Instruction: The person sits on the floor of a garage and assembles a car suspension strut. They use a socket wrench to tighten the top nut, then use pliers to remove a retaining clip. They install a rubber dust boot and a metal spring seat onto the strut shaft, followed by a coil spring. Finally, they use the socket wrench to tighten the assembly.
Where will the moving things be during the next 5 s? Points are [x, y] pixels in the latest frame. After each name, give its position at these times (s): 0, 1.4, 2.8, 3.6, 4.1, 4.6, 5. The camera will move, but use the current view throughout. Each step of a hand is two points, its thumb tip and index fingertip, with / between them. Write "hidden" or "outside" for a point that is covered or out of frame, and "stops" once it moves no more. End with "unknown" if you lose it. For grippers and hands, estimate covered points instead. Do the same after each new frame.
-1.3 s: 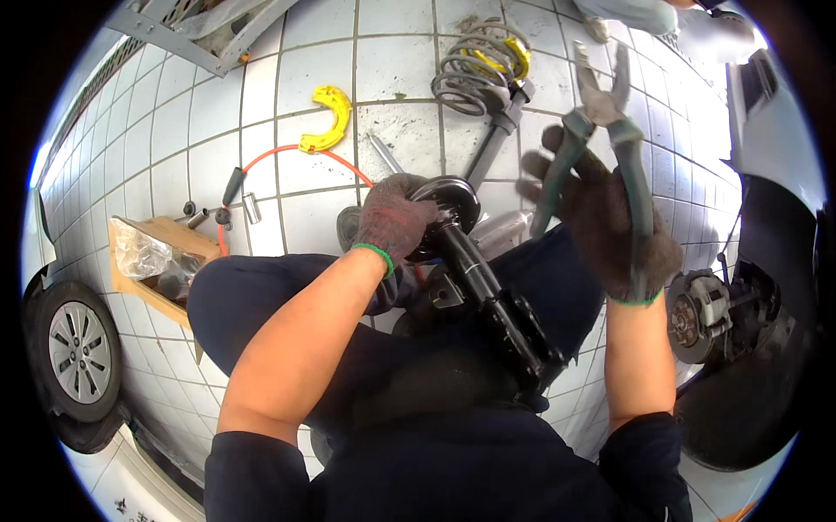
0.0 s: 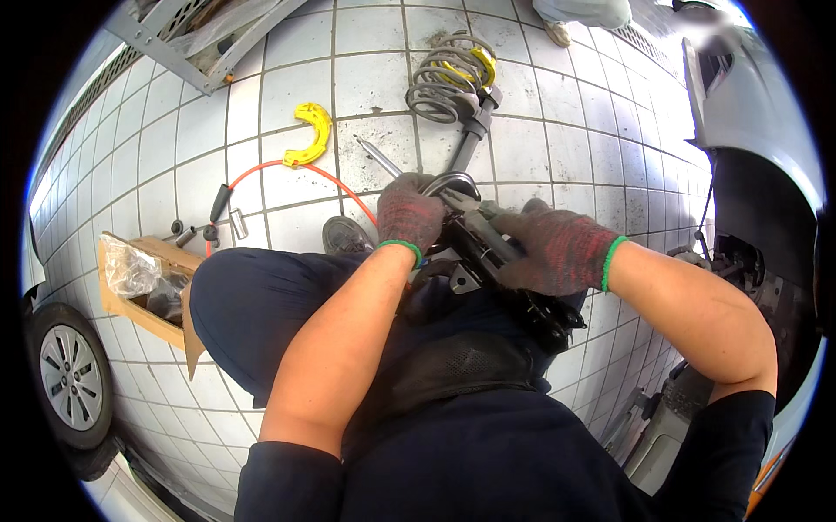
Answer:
black suspension strut with chrome shaft: [457, 219] [449, 222] [445, 197] [470, 132] [422, 121] [463, 142] [490, 150]
green-handled pliers: [481, 219] [463, 232] [512, 164] stops
brown rubber spring seat ring: hidden hidden [433, 177] [470, 143] [425, 117] [466, 130] [491, 137]
left hand: [439, 201]/[426, 186] [431, 204]/[418, 188] [426, 198]/[417, 177] [398, 151]/[416, 120] [414, 144]/[424, 95] [446, 171]/[444, 126] [416, 177]/[440, 126]
right hand: [506, 278]/[502, 227] [490, 276]/[505, 264] [452, 230]/[437, 238] [445, 143]/[432, 110] [388, 157]/[394, 142] [456, 185]/[434, 186] [463, 193]/[461, 178]

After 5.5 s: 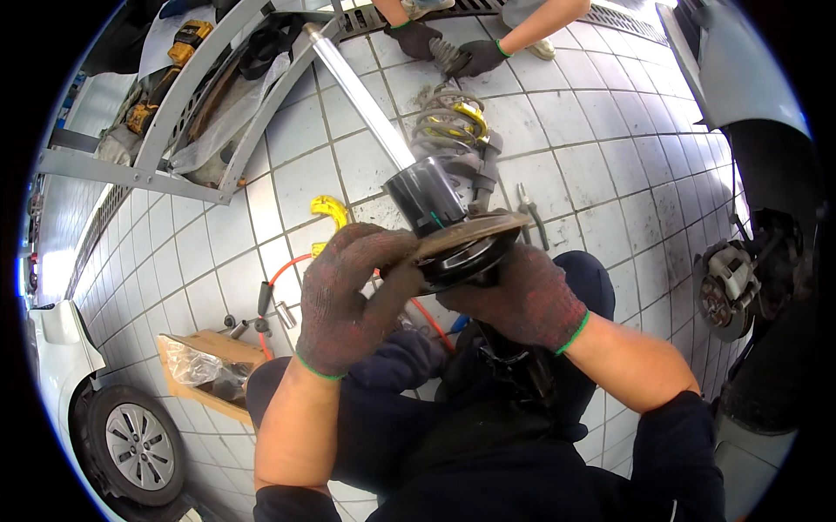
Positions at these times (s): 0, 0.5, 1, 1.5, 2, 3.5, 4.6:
black suspension strut with chrome shaft: [460, 248] [446, 268] [441, 269] [436, 274] [433, 256] [433, 282] [352, 227]
brown rubber spring seat ring: [466, 232] [450, 248] [440, 263] [435, 251] [433, 247] [426, 243] [366, 225]
left hand: [408, 272]/[406, 242] [389, 297]/[394, 271] [392, 299]/[400, 266] [383, 290]/[398, 263] [358, 274]/[358, 255] [402, 249]/[414, 227] [291, 173]/[308, 194]
right hand: [452, 300]/[461, 269] [438, 321]/[454, 277] [447, 324]/[447, 277] [437, 325]/[460, 288] [439, 310]/[433, 259] [421, 294]/[429, 299] [389, 197]/[353, 198]

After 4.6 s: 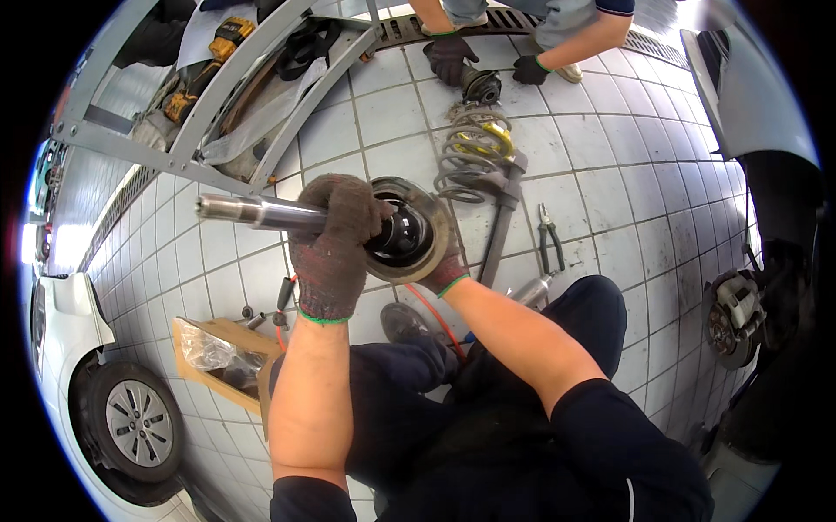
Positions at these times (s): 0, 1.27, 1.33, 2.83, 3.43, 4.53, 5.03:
black suspension strut with chrome shaft: [392, 232] [432, 253] [429, 251] [432, 259] [420, 259] stops
brown rubber spring seat ring: [405, 231] [427, 226] [428, 230] [425, 251] [420, 248] stops
left hand: [348, 177]/[360, 198] [444, 262]/[436, 227] [417, 259]/[407, 220] [386, 239]/[380, 239] [384, 234]/[380, 233] [387, 236]/[379, 230] [394, 227]/[388, 217]
right hand: [425, 208]/[391, 204] [464, 237]/[468, 220] [465, 235]/[466, 219] [442, 240]/[458, 216] stops

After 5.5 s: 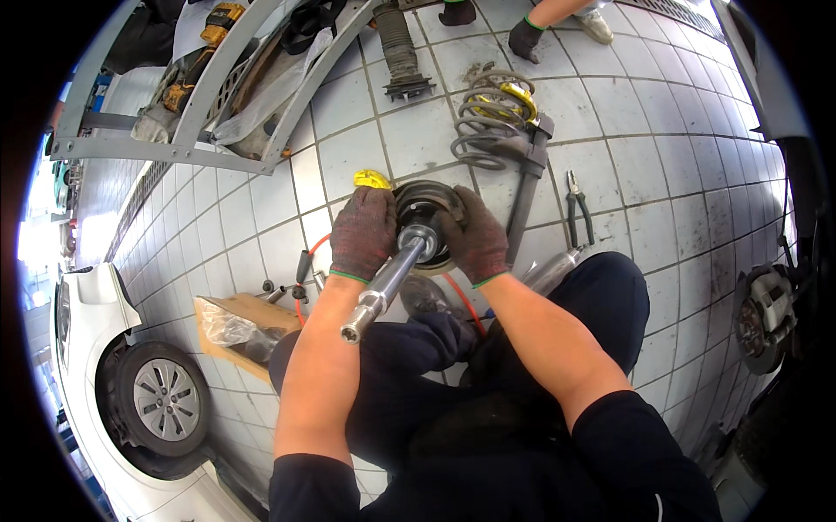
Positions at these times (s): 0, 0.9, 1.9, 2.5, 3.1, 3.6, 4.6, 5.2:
black suspension strut with chrome shaft: [419, 238] [418, 239] [386, 249] [360, 231] [377, 233] [416, 213] [388, 272] [404, 259]
brown rubber spring seat ring: [423, 226] [422, 223] [394, 253] [373, 267] [392, 237] [423, 213] [393, 279] [406, 267]
left hand: [389, 204]/[385, 201] [407, 194]/[402, 190] [303, 174]/[322, 149] [318, 160]/[321, 121] [381, 166]/[343, 101] [431, 132]/[393, 87] [331, 236]/[325, 219] [376, 236]/[367, 223]
right hand: [440, 215]/[459, 187] [438, 214]/[456, 187] [464, 211]/[483, 174] [324, 232]/[336, 186] [246, 265]/[234, 221] [290, 231]/[276, 201] [320, 214]/[313, 202] [341, 159]/[333, 153]

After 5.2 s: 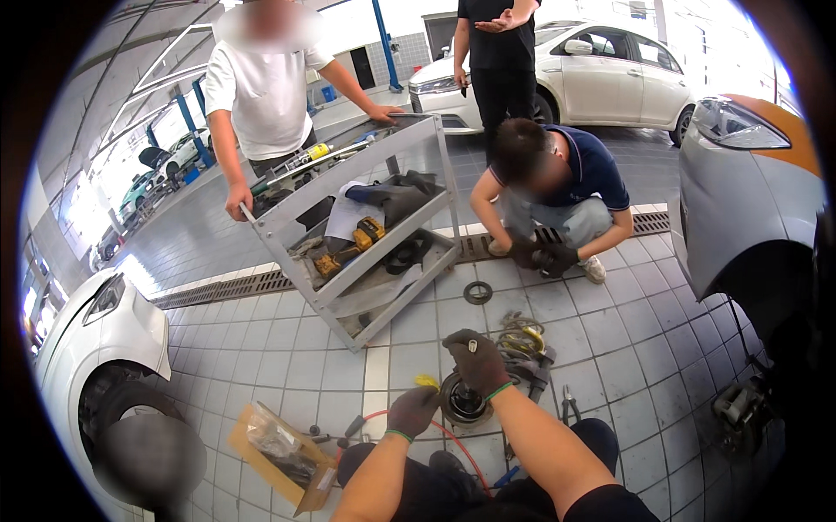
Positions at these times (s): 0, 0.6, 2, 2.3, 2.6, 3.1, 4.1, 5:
black suspension strut with chrome shaft: [466, 395] [458, 396] [464, 386] [470, 383] [495, 367] [453, 380] [480, 368] [465, 368]
brown rubber spring seat ring: [466, 399] [459, 400] [464, 389] [472, 386] [498, 369] [458, 381] [484, 369] [467, 370]
silver pneumatic impact wrench: hidden hidden hidden hidden hidden [551, 444] [613, 432] [613, 432]
left hand: [442, 397]/[436, 392] [443, 396]/[438, 391] [475, 316]/[475, 305] [468, 321]/[468, 313] [471, 303]/[470, 294] [388, 297]/[388, 294] [422, 298]/[421, 287] [450, 288]/[452, 282]
right hand: [452, 346]/[446, 344] [445, 341]/[441, 338] [497, 367]/[502, 349] [583, 444]/[597, 433] [576, 462]/[580, 458] [545, 443]/[565, 451] [615, 391]/[625, 392] [454, 393]/[464, 365]

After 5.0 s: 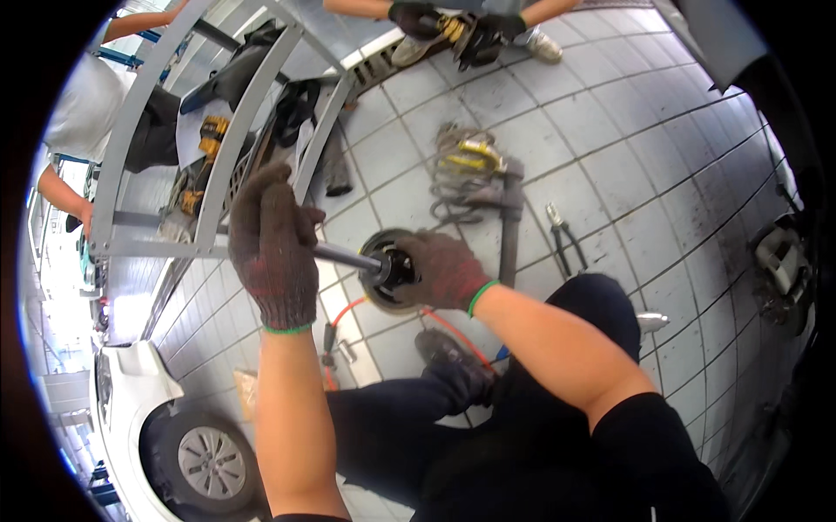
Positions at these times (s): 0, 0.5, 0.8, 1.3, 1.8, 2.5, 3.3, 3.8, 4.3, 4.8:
black suspension strut with chrome shaft: [389, 270] [423, 255] [467, 241] [472, 260] [460, 254] [423, 263] [393, 269] [398, 255] stops
brown rubber spring seat ring: [393, 271] [436, 257] [462, 248] [466, 260] [451, 252] [418, 261] [389, 269] [396, 253] stops
left hand: [277, 182]/[287, 165] [400, 178]/[385, 140] [405, 298]/[384, 257] [414, 314]/[402, 299] [424, 294]/[428, 298] [445, 260]/[436, 238] [375, 270]/[365, 267] [282, 405]/[280, 407] [336, 399]/[318, 395] [328, 405]/[317, 404]
right hand: [402, 292]/[404, 242] [386, 271]/[391, 242] [466, 194]/[464, 215] [546, 238]/[515, 239] [525, 224]/[502, 230] [492, 238]/[482, 255] [488, 276]/[474, 285] [478, 263]/[470, 283] [530, 213]/[526, 227] [493, 248]/[500, 254]

